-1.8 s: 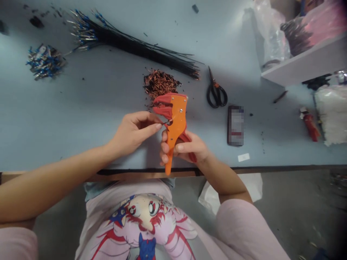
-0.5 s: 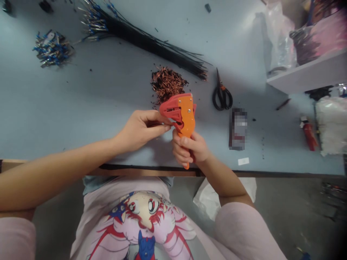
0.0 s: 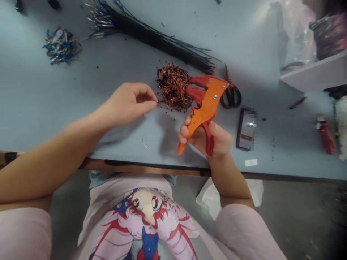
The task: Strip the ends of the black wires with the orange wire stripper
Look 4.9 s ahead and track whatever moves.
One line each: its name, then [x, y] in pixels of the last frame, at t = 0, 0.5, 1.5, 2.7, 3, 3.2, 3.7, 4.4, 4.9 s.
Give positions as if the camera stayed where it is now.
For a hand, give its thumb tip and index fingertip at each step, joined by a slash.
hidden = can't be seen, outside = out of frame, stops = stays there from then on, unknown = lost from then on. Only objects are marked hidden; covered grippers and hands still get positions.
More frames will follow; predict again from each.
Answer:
orange wire stripper: [205, 110] [216, 105] [191, 121] [190, 122] [189, 122] [187, 122] [197, 114] [186, 119] [188, 117]
black wire with blue tip: [139, 100] [147, 109] [139, 105] [140, 109] [141, 108] [142, 109] [141, 99] [143, 101] [141, 100]
left hand: [156, 110]/[156, 110] [161, 113]/[163, 114] [160, 100]/[162, 104] [161, 105]/[166, 109] [161, 105]/[165, 108] [160, 106]/[163, 109] [155, 99]/[157, 101] [158, 100]/[161, 101] [159, 102]/[161, 103]
right hand: [213, 122]/[189, 122] [216, 111]/[195, 114] [178, 146]/[175, 134] [176, 144]/[176, 140] [176, 142]/[180, 144] [174, 139]/[181, 143] [189, 126]/[184, 128] [178, 139]/[174, 134] [179, 135]/[175, 129]

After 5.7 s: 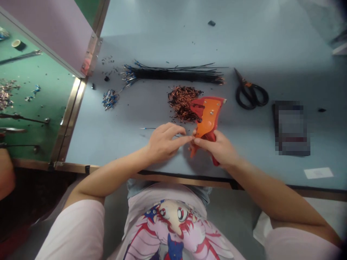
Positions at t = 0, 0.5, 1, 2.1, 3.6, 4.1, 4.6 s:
orange wire stripper: [207, 123] [218, 115] [209, 120] [202, 125] [197, 130] [198, 131] [199, 128]
black wire with blue tip: [169, 133] [173, 122] [173, 134] [167, 139] stops
left hand: [181, 138]/[191, 138] [172, 123]/[174, 123] [182, 136]/[184, 134] [185, 144]/[185, 144] [185, 147]/[187, 145] [187, 148]/[188, 145] [187, 148]/[191, 143]
right hand: [191, 140]/[193, 134] [198, 131]/[202, 125] [192, 137]/[197, 133] [190, 144]/[193, 140] [189, 144]/[188, 142] [189, 146]/[188, 140] [189, 144]/[188, 137]

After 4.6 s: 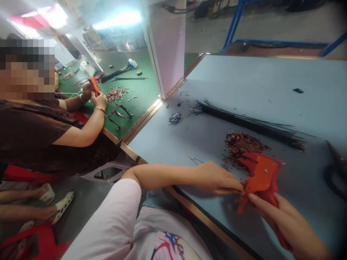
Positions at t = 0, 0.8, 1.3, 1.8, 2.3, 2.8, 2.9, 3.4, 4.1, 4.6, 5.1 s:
orange wire stripper: [262, 182] [265, 180] [286, 175] [295, 197] [300, 211] [267, 164] [267, 169] [255, 181] [256, 180] [260, 179] [269, 185]
black wire with blue tip: [216, 174] [207, 151] [201, 153] [197, 149] [196, 150] [194, 147] [196, 146] [210, 152] [206, 152] [205, 151] [210, 151]
left hand: [238, 195]/[242, 192] [223, 151]/[223, 153] [230, 161]/[229, 163] [225, 152]/[225, 154] [224, 154]/[225, 155] [219, 144]/[220, 144] [219, 143]/[220, 144] [227, 154]/[229, 156] [228, 156]/[229, 159] [226, 155]/[226, 158] [229, 160]/[229, 164]
right hand: [245, 192]/[240, 185] [250, 187]/[246, 183] [269, 181]/[266, 175] [275, 195]/[276, 189] [271, 207]/[275, 201] [251, 176]/[248, 165] [252, 182]/[248, 171] [248, 195]/[236, 185] [243, 193]/[237, 188] [252, 197]/[239, 186] [243, 202]/[242, 190]

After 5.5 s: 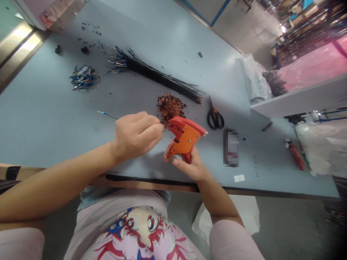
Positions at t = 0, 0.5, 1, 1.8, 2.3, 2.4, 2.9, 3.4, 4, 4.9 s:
orange wire stripper: [186, 141] [185, 141] [186, 141] [187, 139] [187, 140] [187, 140] [185, 141] [183, 142] [183, 141] [164, 139]
black wire with blue tip: [131, 123] [135, 122] [135, 124] [134, 123] [135, 123] [135, 123] [137, 124] [138, 122] [138, 123] [120, 98]
left hand: [160, 129]/[159, 133] [160, 128]/[163, 129] [163, 131]/[163, 134] [161, 130]/[161, 133] [161, 130]/[161, 133] [161, 129]/[161, 133] [161, 130]/[162, 133] [161, 129]/[164, 130] [160, 128]/[163, 130] [133, 90]/[131, 95]
right hand: [171, 161]/[170, 149] [171, 160]/[170, 149] [171, 161]/[170, 149] [171, 158]/[172, 148] [171, 158]/[171, 150] [171, 159]/[171, 150] [170, 159]/[170, 149] [170, 160]/[169, 149] [170, 160]/[169, 151] [163, 154]/[155, 147]

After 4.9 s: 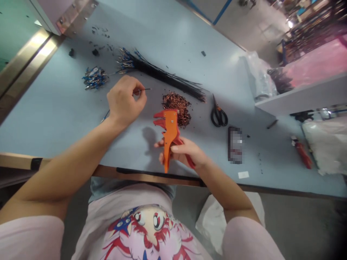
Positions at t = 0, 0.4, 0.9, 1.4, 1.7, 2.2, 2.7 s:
orange wire stripper: [171, 134] [192, 114] [184, 128] [183, 130] [184, 130] [185, 130] [186, 132]
black wire with blue tip: [129, 96] [136, 102] [147, 115] [149, 119] [145, 121] stops
left hand: [141, 88]/[140, 93] [151, 97]/[152, 100] [160, 111]/[159, 115] [163, 114]/[164, 117] [162, 115]/[164, 117] stops
right hand: [170, 147]/[162, 141] [191, 120]/[182, 116] [177, 143]/[173, 137] [176, 146]/[173, 139] [176, 145]/[173, 141] [176, 144]/[175, 142] [174, 142]/[180, 150]

